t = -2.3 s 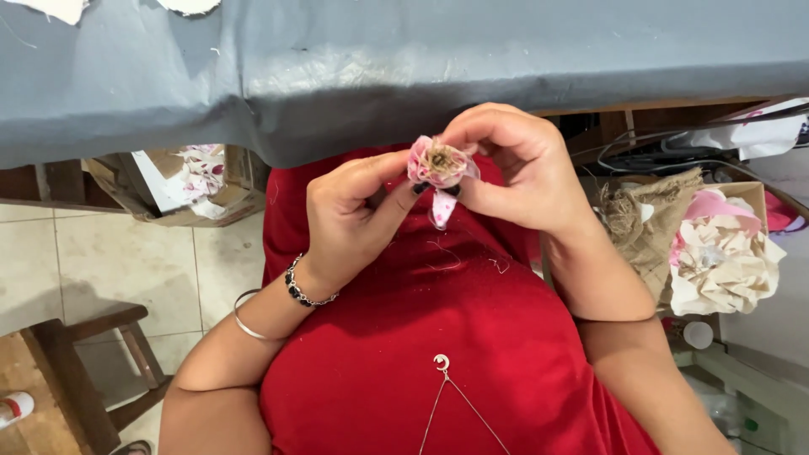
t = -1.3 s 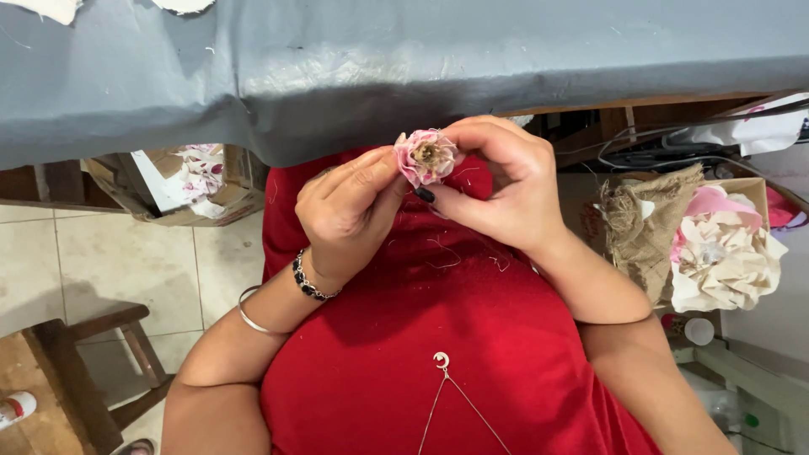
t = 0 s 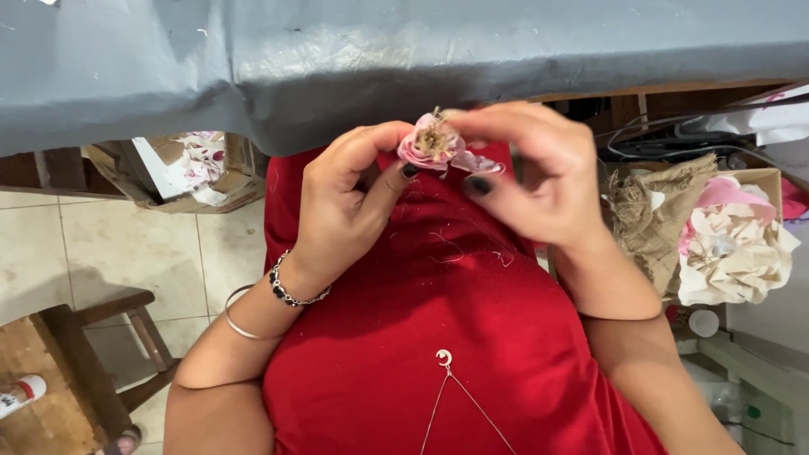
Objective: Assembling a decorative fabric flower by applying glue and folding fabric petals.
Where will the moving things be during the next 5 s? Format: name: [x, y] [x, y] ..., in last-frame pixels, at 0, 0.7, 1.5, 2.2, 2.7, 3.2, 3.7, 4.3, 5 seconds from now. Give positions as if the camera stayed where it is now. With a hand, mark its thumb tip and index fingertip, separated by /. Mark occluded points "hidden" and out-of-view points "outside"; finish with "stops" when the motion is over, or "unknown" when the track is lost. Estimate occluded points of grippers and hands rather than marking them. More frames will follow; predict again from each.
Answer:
pink fabric flower on a wooden stick: [432, 143] [421, 145] [427, 136] [451, 156] [460, 176] [457, 179] [435, 158] [441, 169] [453, 181]
left hand: [413, 157]/[416, 137] [408, 160]/[410, 137] [408, 148]/[403, 137] [419, 175]/[425, 161] [441, 193]/[439, 153] [434, 194]/[435, 162] [420, 179]/[418, 151] [424, 187]/[423, 158] [442, 198]/[442, 168]
right hand: [462, 162]/[457, 116] [461, 151]/[458, 143] [450, 160]/[446, 133] [468, 174]/[460, 144] [463, 186]/[461, 161] [462, 188]/[456, 156] [467, 173]/[468, 155] [458, 171]/[473, 155] [445, 193]/[464, 162]

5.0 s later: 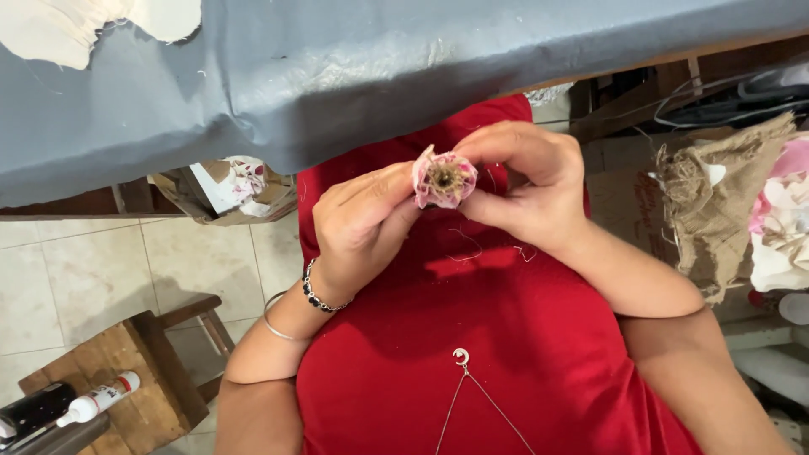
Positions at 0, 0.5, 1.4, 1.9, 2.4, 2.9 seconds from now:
pink fabric flower on a wooden stick: [444, 178] [439, 189] [411, 173] [433, 191] [440, 190] [390, 146]
left hand: [434, 196]/[430, 167] [417, 193]/[423, 167] [394, 190]/[393, 156] [401, 201]/[405, 179] [412, 202]/[423, 182] [382, 173]/[381, 146]
right hand: [438, 190]/[452, 159] [446, 203]/[440, 164] [448, 222]/[476, 113] [430, 180]/[442, 188] [426, 187]/[454, 178] [412, 179]/[407, 168]

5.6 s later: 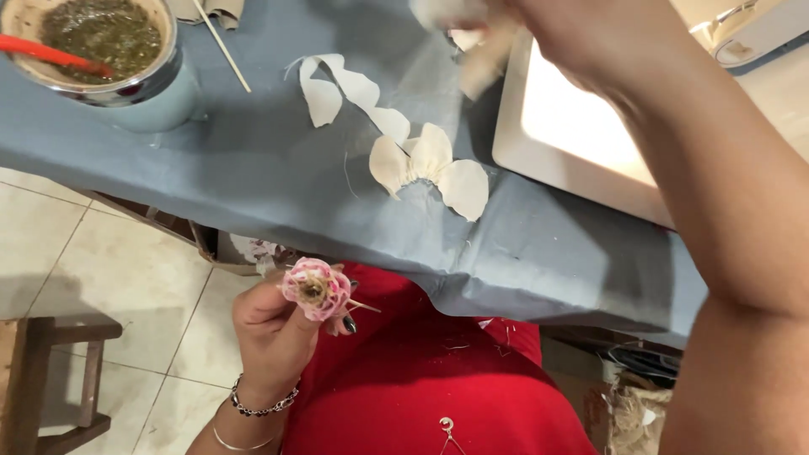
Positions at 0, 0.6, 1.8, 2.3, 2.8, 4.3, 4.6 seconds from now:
pink fabric flower on a wooden stick: [315, 289] [371, 281] [355, 272] [382, 251] [408, 274] [417, 304] [427, 313]
cream fabric petal strip: hidden [562, 242] [404, 193] [369, 148] stops
cream fabric petal strip with loose threads: hidden [480, 47] [480, 47] hidden hidden hidden [497, 103]
left hand: [324, 306]/[331, 299] [370, 293]/[380, 282] [351, 279]/[363, 278] [362, 270]/[366, 251] [400, 281]/[409, 266] [399, 315]/[408, 297] [408, 329]/[416, 309]

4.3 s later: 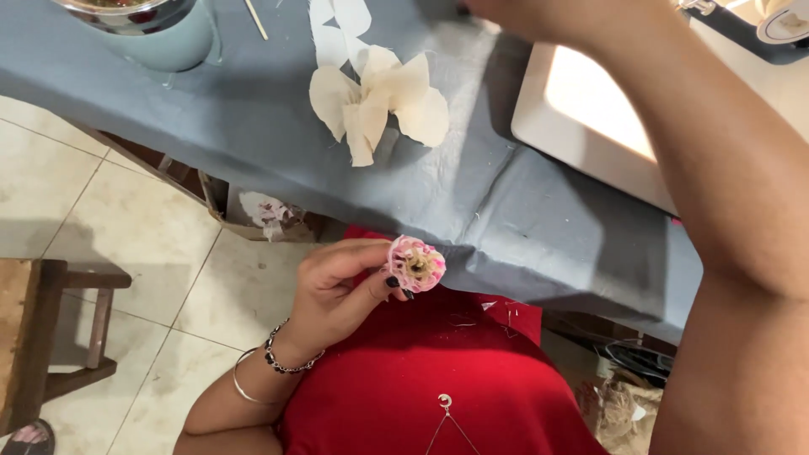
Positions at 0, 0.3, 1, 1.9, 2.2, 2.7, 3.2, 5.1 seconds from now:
pink fabric flower on a wooden stick: [416, 264] [424, 274] [498, 313] [476, 177] [467, 189] [453, 176] [469, 187] [469, 187]
cream fabric petal strip with loose threads: hidden [519, 62] [636, 232] stops
left hand: [396, 272]/[407, 256] [405, 288]/[414, 269] [493, 308]/[503, 292] [460, 183]/[480, 176] [450, 191]/[475, 175] [453, 190]/[463, 165] [390, 133]/[427, 127] [467, 233]/[453, 208]

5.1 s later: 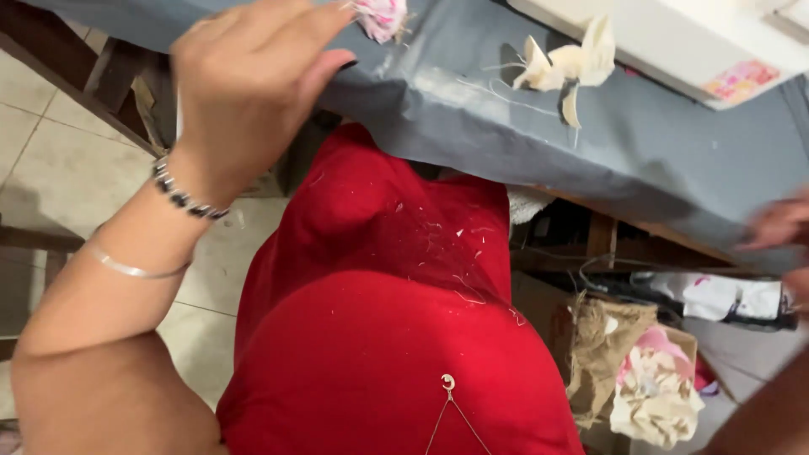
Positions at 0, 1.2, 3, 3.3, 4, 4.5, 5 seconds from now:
metal scissors: hidden [415, 80] hidden hidden [794, 195] [779, 145] hidden
mate cup with orange straw: hidden hidden hidden hidden hidden [529, 249] [534, 317]
left hand: [361, 46]/[341, 14] [304, 36]/[314, 48] unknown

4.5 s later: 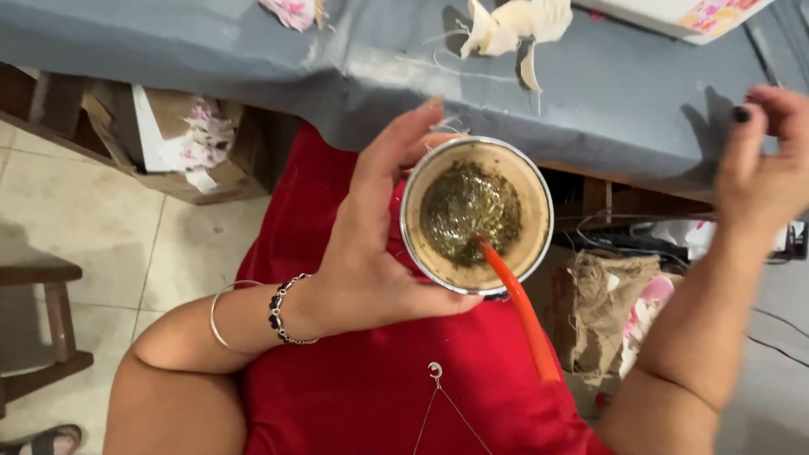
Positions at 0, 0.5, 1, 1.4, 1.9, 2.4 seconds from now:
mate cup with orange straw: [477, 216] [493, 289] [477, 303] [415, 262] hidden hidden
left hand: [485, 295]/[423, 117] [485, 367]/[457, 212] [471, 381]/[436, 227] [420, 356]/[343, 150] unknown
right hand: [754, 111]/[756, 94] [720, 145]/[696, 118] [728, 149]/[707, 119] [726, 148]/[703, 115] unknown

